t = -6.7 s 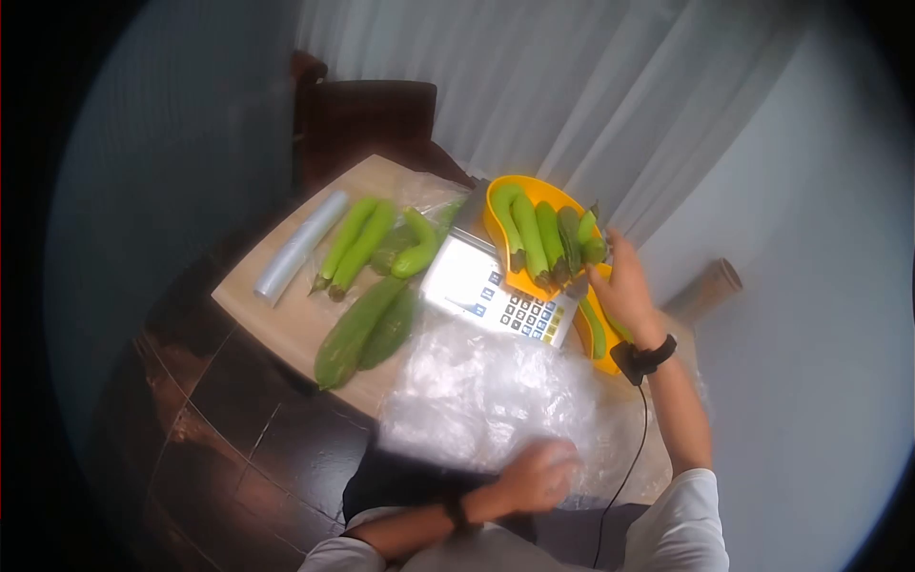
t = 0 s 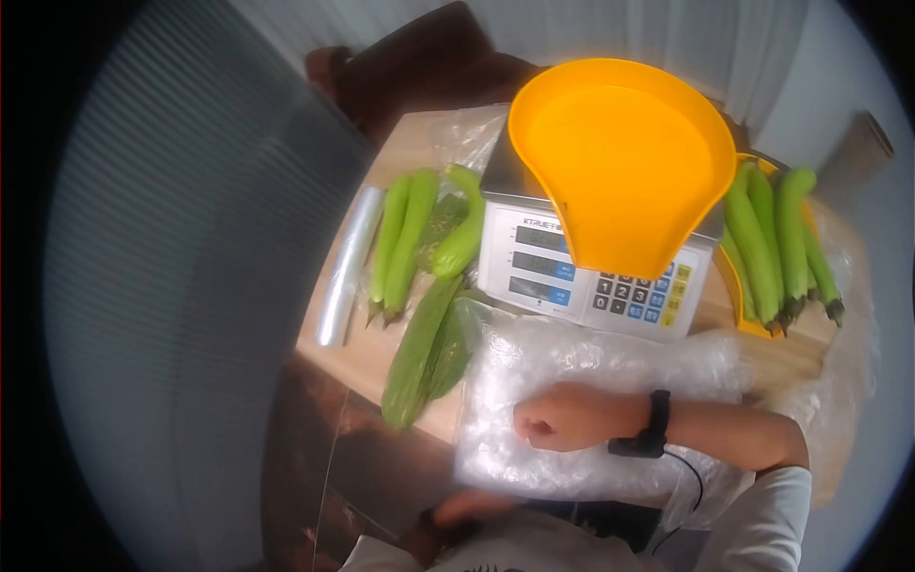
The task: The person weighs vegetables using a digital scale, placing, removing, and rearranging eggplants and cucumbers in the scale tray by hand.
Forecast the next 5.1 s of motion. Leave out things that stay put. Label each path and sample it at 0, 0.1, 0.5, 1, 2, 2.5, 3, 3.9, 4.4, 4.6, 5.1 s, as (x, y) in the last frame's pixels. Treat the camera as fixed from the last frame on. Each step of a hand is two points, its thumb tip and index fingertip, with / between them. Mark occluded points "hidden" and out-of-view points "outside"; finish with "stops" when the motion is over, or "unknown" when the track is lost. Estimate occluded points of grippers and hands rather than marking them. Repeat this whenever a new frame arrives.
long thick green eggplant: (409, 240) (409, 240) (409, 240) (421, 211) (670, 178) (667, 193) (676, 191) (665, 189) stops
short cucumber piece: (442, 229) (442, 229) (442, 229) (442, 229) (442, 229) (442, 229) (442, 229) (442, 229) (443, 213) (442, 213) (414, 186)
right hand: (530, 434)/(534, 432) (533, 435)/(533, 432) (534, 428)/(529, 426) (535, 427)/(530, 426) (535, 429)/(530, 425) (536, 429)/(537, 426) (538, 427)/(531, 425) (587, 410)/(574, 394) (756, 168)/(772, 151) (733, 195)/(749, 175) (732, 199)/(744, 181)

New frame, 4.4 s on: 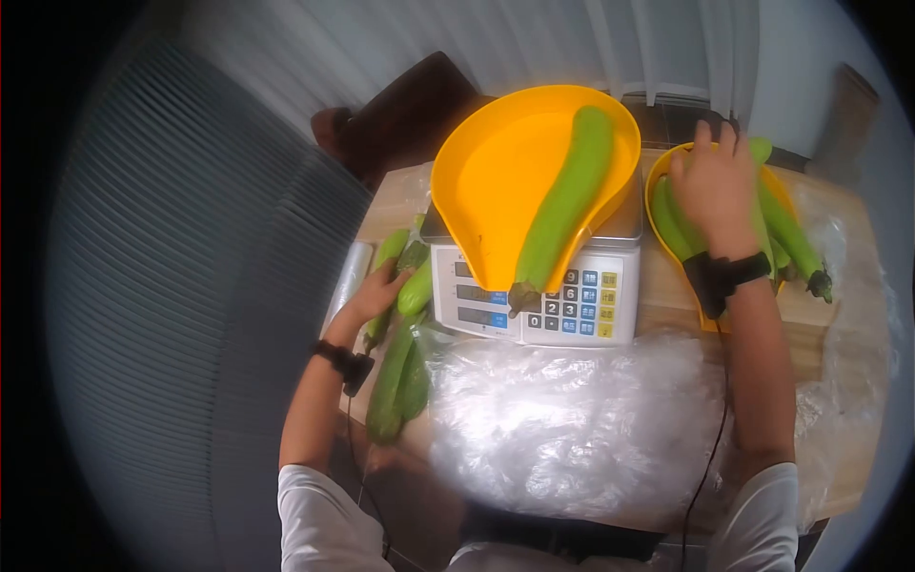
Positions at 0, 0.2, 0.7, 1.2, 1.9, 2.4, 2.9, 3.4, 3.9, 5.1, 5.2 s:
short cucumber piece: (412, 259) (410, 259) (376, 239) (498, 121) (526, 115) stops
light green eggplant: (683, 229) hidden hidden hidden hidden (672, 195) (686, 214) (610, 240) (473, 421) (480, 199) (482, 200)
left hand: (411, 271)/(396, 259) (410, 270)/(395, 259) (372, 242)/(365, 229) (498, 145)/(481, 101) (508, 126)/(503, 95) (425, 296)/(431, 280) (653, 532)/(689, 512) (658, 525)/(685, 499) (554, 524)/(569, 512) (494, 193)/(456, 170) (499, 196)/(461, 170)
right hand: (687, 152)/(703, 128) (671, 188)/(689, 162) (675, 193)/(687, 171) (670, 197)/(685, 172) (674, 193)/(686, 177) (667, 198)/(682, 172) (675, 189)/(694, 160) (655, 56)/(680, 107) unknown

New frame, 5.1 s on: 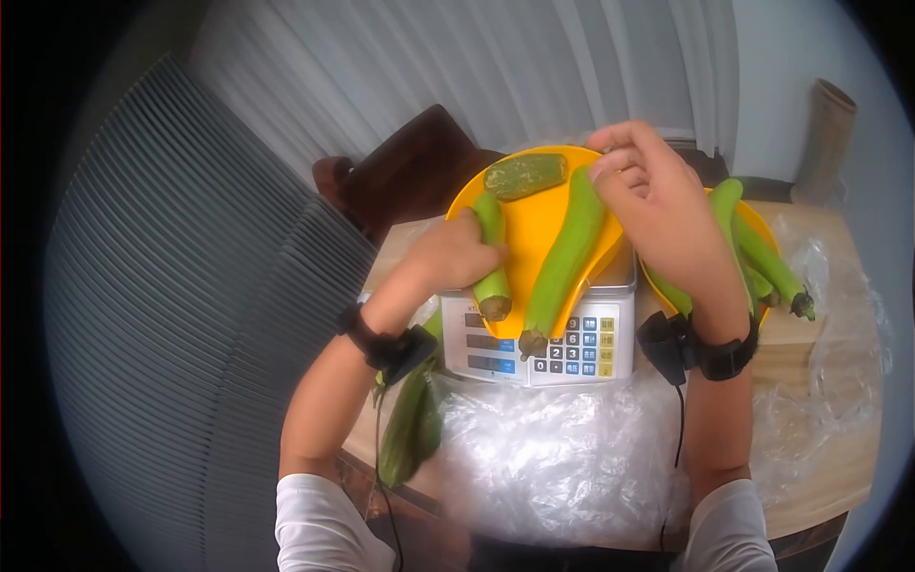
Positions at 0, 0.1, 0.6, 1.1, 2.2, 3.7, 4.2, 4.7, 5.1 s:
hooked green eggplant: (723, 214) (723, 214) (719, 220) (715, 225) (496, 200) (518, 227) (520, 227) (518, 228) (516, 245)
light green eggplant: (490, 255) (493, 255) (487, 251) (492, 285) hidden (485, 253) stops
left hand: (502, 249)/(466, 227) (508, 251)/(471, 227) (495, 239)/(469, 203) (512, 223)/(502, 183) (509, 216)/(497, 201) (532, 230)/(500, 203) (535, 225)/(505, 206) (536, 222)/(505, 205) (429, 227)/(417, 225)
right hand: (600, 172)/(600, 150) (609, 172)/(609, 158) (688, 184)/(711, 166) (703, 227)/(730, 173) (678, 151)/(661, 129) (631, 182)/(615, 182) (618, 191)/(604, 187) unknown

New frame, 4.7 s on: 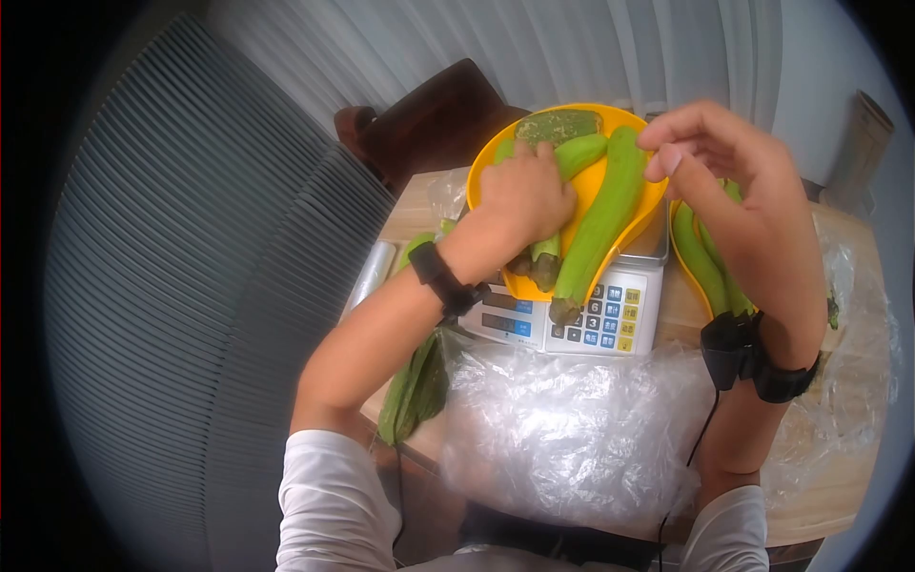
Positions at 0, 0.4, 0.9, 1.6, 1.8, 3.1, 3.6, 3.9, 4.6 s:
C-shaped green eggplant: (445, 290) (445, 290) (444, 296) (424, 244) (403, 212) (560, 178) (557, 189) stops
hooked green eggplant: (550, 183) (532, 204) stops
left hand: (567, 180)/(535, 159) (452, 175)/(439, 172) (459, 272)/(448, 267) (416, 223)/(430, 242) (396, 199)/(416, 214) (584, 174)/(533, 154) (582, 312)/(588, 292) (653, 498)/(685, 475) unknown

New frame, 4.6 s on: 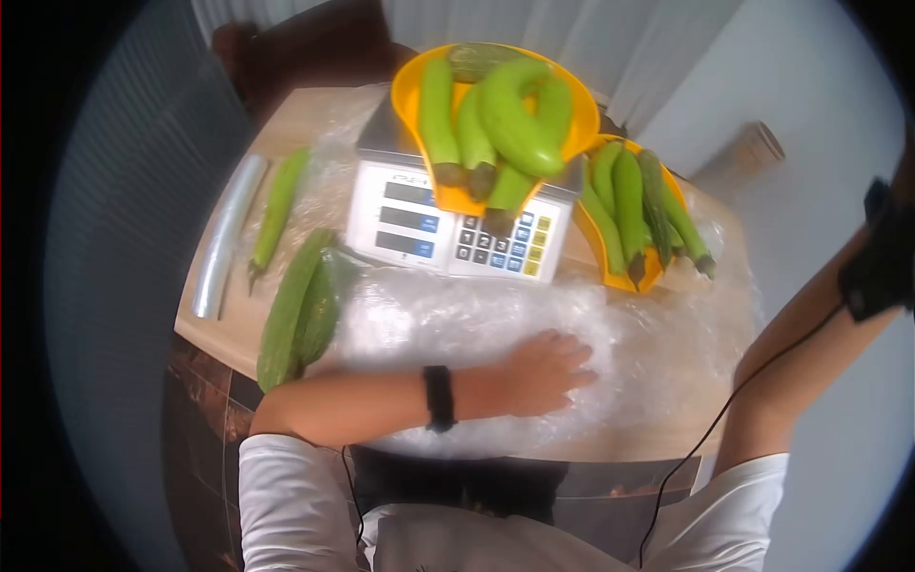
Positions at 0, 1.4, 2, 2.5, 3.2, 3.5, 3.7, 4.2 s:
C-shaped green eggplant: (508, 114) (508, 114) (508, 114) (508, 114) (508, 114) (501, 87) (497, 101) (531, 22)

